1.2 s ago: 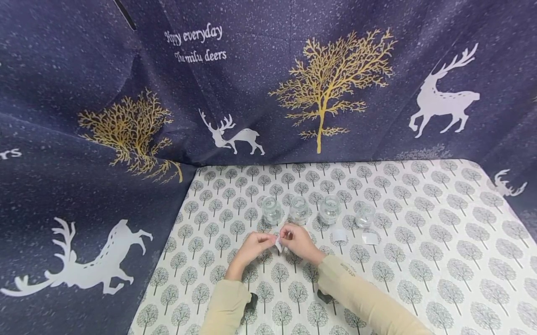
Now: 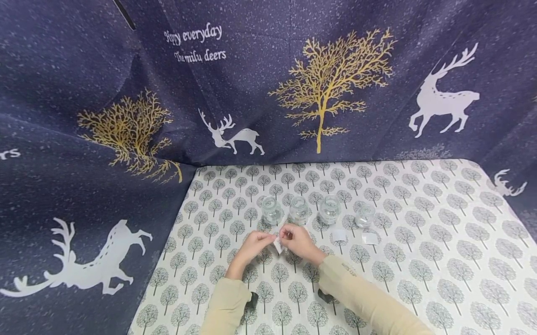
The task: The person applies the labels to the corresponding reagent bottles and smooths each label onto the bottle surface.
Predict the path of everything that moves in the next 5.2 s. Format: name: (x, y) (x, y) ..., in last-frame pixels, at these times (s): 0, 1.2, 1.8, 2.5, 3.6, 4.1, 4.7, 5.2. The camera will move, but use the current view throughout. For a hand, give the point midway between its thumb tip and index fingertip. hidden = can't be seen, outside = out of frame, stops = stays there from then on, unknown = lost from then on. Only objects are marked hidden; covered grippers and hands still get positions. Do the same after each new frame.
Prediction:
small white label sticker: (278, 244) (276, 240) (286, 240) (287, 244) (283, 239) (278, 231) (274, 223) (271, 220)
left hand: (274, 241) (274, 238) (272, 231) (267, 232) (281, 243) (272, 236) (268, 227) (266, 224)
right hand: (280, 242) (280, 243) (290, 239) (289, 242) (283, 240) (282, 233) (277, 224) (276, 221)

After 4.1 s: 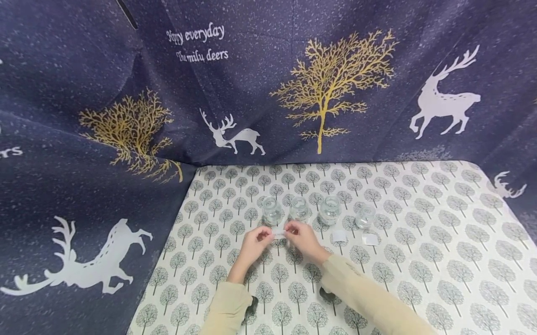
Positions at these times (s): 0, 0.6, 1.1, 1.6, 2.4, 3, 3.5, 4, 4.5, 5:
small white label sticker: (279, 231) (274, 224) (272, 220) (272, 221) (270, 222) stops
left hand: (273, 236) (269, 227) (266, 224) (266, 222) (266, 212) (263, 215) stops
right hand: (283, 234) (278, 224) (276, 222) (277, 222) (274, 216) (268, 215) (272, 213) (271, 217) (271, 216) (273, 213)

